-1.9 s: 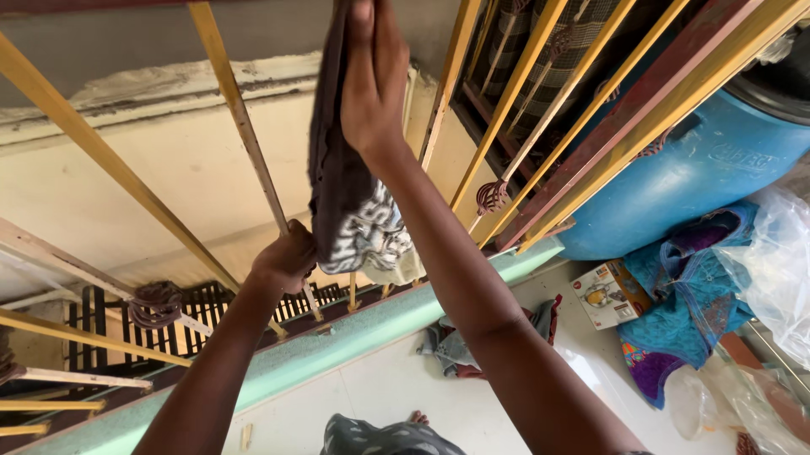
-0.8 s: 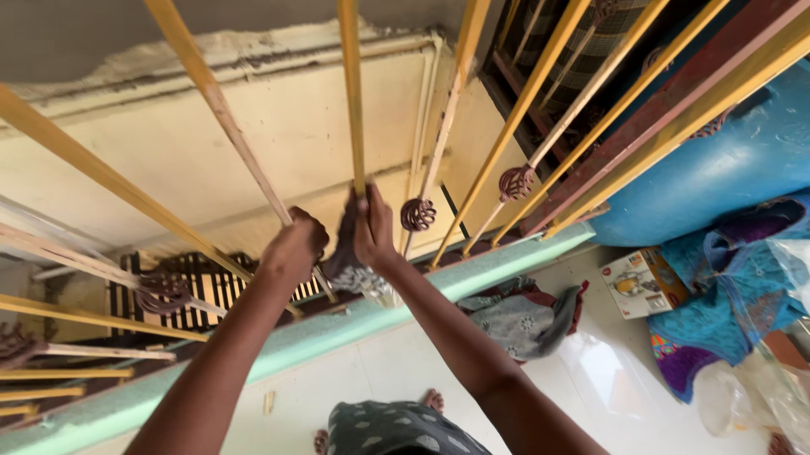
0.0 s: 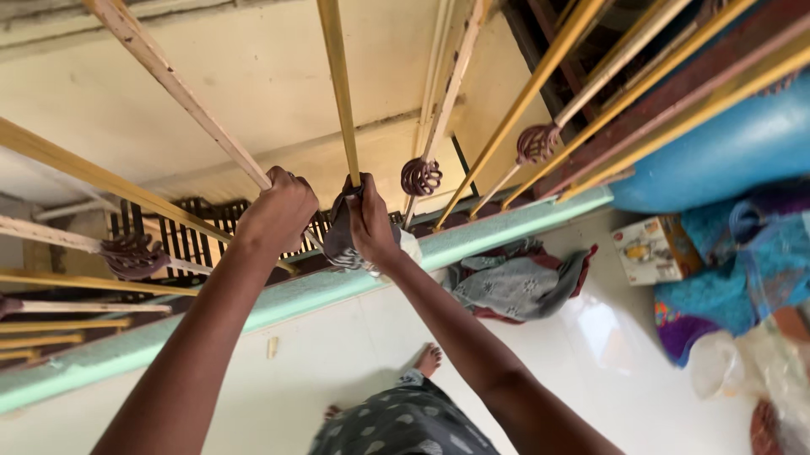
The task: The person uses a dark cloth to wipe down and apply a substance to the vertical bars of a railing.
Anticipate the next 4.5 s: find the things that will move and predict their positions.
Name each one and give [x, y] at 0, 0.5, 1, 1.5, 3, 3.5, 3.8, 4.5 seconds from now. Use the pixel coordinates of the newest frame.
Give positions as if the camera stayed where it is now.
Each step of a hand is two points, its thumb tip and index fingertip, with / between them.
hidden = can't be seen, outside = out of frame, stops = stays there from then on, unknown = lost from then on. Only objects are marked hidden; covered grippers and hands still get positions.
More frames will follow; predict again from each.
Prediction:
dark brown cloth with a pale patterned end: [343, 236] [350, 248] [351, 262] [353, 266] [336, 224] [516, 237] [572, 169] [503, 93]
left hand: [283, 211]/[269, 214] [287, 189]/[274, 175] [283, 204]/[270, 202] [288, 215]/[272, 210] [279, 212]/[268, 205] [276, 216]/[263, 204] [267, 213]/[254, 209] [276, 220]/[270, 213]
right hand: [354, 192]/[352, 191] [364, 209]/[377, 193] [367, 236]/[371, 214] [368, 234]/[370, 221] [361, 163]/[355, 142] [803, 150]/outside outside outside

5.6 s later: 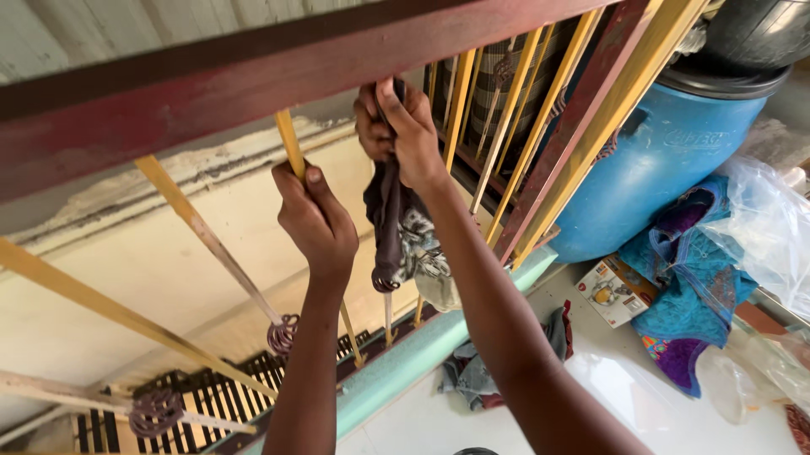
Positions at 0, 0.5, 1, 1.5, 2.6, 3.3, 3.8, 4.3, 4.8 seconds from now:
dark brown cloth with a pale patterned end: [395, 215] [394, 228] [395, 197] [391, 195] [382, 260] [400, 230] [390, 206] [400, 232] [393, 205]
right hand: [391, 78]/[380, 109] [366, 102]/[359, 109] [399, 98]/[379, 64] [395, 133]/[391, 118] [375, 168]/[376, 164] [376, 99]/[382, 71] [369, 113]/[372, 91] [373, 95]/[371, 77] [395, 100]/[370, 93]

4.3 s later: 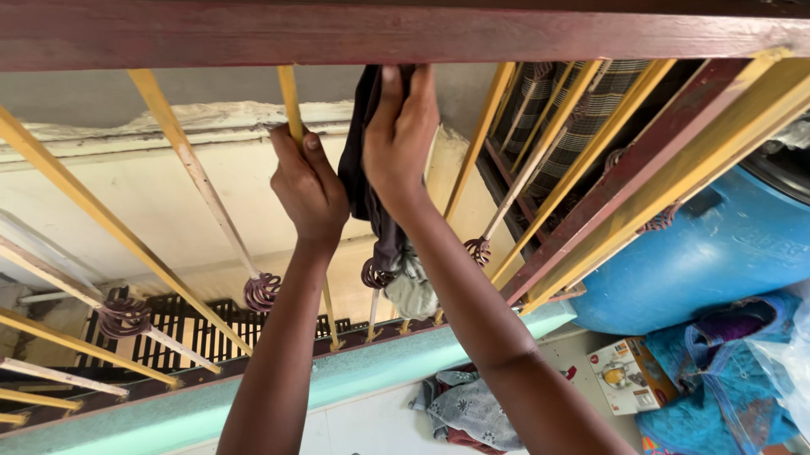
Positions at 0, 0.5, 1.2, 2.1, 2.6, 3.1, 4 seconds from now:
dark brown cloth with a pale patterned end: [382, 227] [383, 198] [365, 258] [384, 279] [362, 276] [358, 298] [356, 295]
left hand: [307, 136]/[310, 142] [307, 142]/[312, 150] [372, 151]/[316, 151] [379, 158]/[305, 145] [380, 169]/[299, 147] [358, 156]/[291, 136] [330, 142]/[290, 130]
right hand: [393, 76]/[399, 57] [413, 86]/[395, 74] [393, 202]/[382, 204] [394, 188]/[382, 185] [392, 274]/[385, 266] [396, 256]/[380, 270] [392, 260]/[373, 267]

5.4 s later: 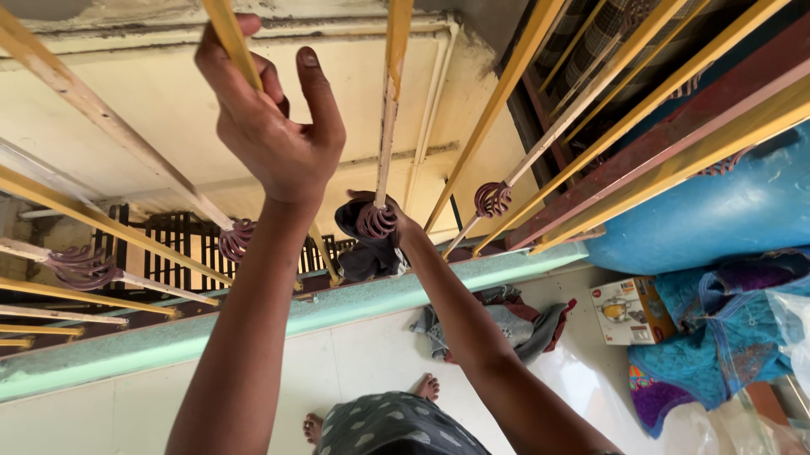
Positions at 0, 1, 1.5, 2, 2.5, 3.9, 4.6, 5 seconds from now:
dark brown cloth with a pale patterned end: [366, 253] [356, 244] [362, 245] [368, 210] [373, 202] [396, 233] [364, 209] [365, 223]
left hand: [299, 51]/[242, 21] [274, 53]/[212, 30] [291, 25]/outside [361, 163]/[302, 146] [324, 174]/[322, 207] [341, 207]/[348, 204] [369, 218]/[369, 197] [351, 216]/[355, 193]
right hand: [366, 190]/[364, 204] [394, 197]/[380, 193] [361, 185]/[349, 195] [398, 186]/[383, 182] [363, 212]/[398, 178] [418, 219]/[403, 196] [383, 207]/[370, 205] [386, 199]/[370, 210]

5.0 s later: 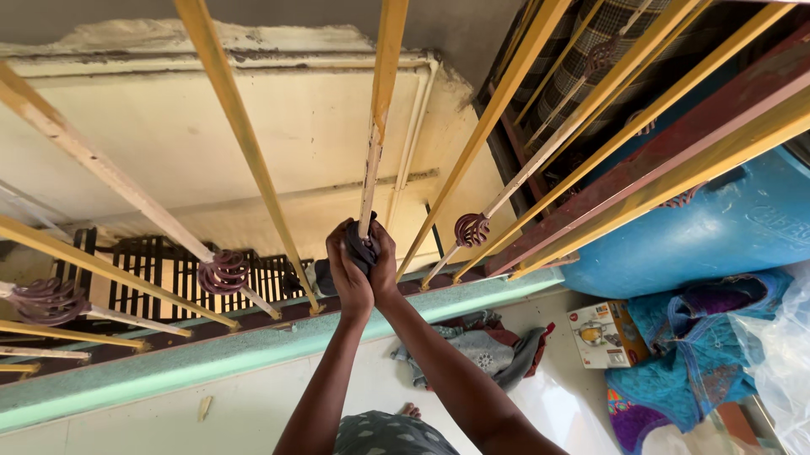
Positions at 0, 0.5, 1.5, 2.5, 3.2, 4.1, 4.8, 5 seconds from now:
dark brown cloth with a pale patterned end: [357, 250] [358, 246] [347, 221] [361, 242] [359, 282] [354, 297] [351, 299] [351, 311]
left hand: [344, 244]/[348, 221] [341, 222]/[358, 220] [351, 233]/[356, 218] [343, 225]/[358, 227] [348, 258]/[363, 258] [352, 296]/[347, 266] [353, 299]/[351, 284] [348, 288]/[358, 286]
right hand: [378, 227]/[361, 237] [377, 230]/[356, 226] [371, 235]/[360, 211] [378, 244]/[370, 228] [374, 263]/[349, 253] [367, 295]/[360, 284] [358, 292]/[359, 280] [348, 305]/[349, 291]

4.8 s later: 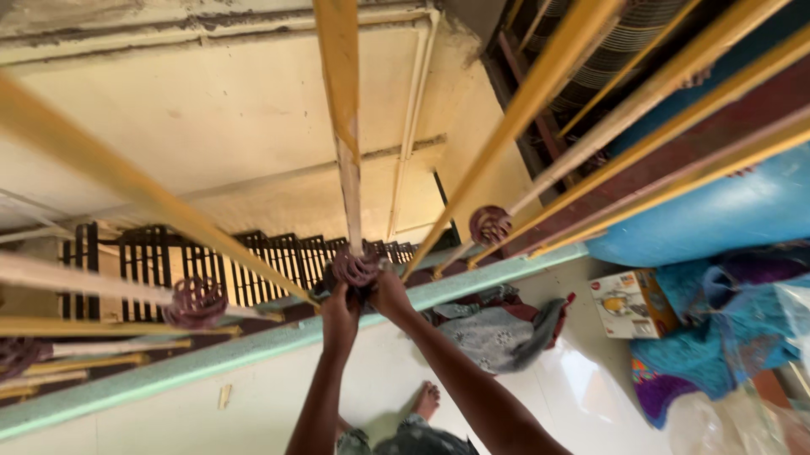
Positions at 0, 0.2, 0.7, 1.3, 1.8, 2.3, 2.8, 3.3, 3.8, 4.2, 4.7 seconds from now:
dark brown cloth with a pale patterned end: [356, 292] [357, 303] [365, 284] [351, 294] [349, 295] [448, 240] [470, 192] [369, 155] [470, 185] [434, 184] [670, 246]
left hand: [357, 294]/[354, 278] [352, 280]/[363, 277] [351, 283]/[351, 270] [355, 295]/[355, 284] [339, 294]/[342, 285] [362, 301]/[375, 272] unknown
right hand: [363, 283]/[364, 269] [354, 295]/[354, 280] [371, 280]/[373, 267] [355, 297]/[354, 284] [369, 290]/[364, 282] [531, 199]/[515, 183] unknown

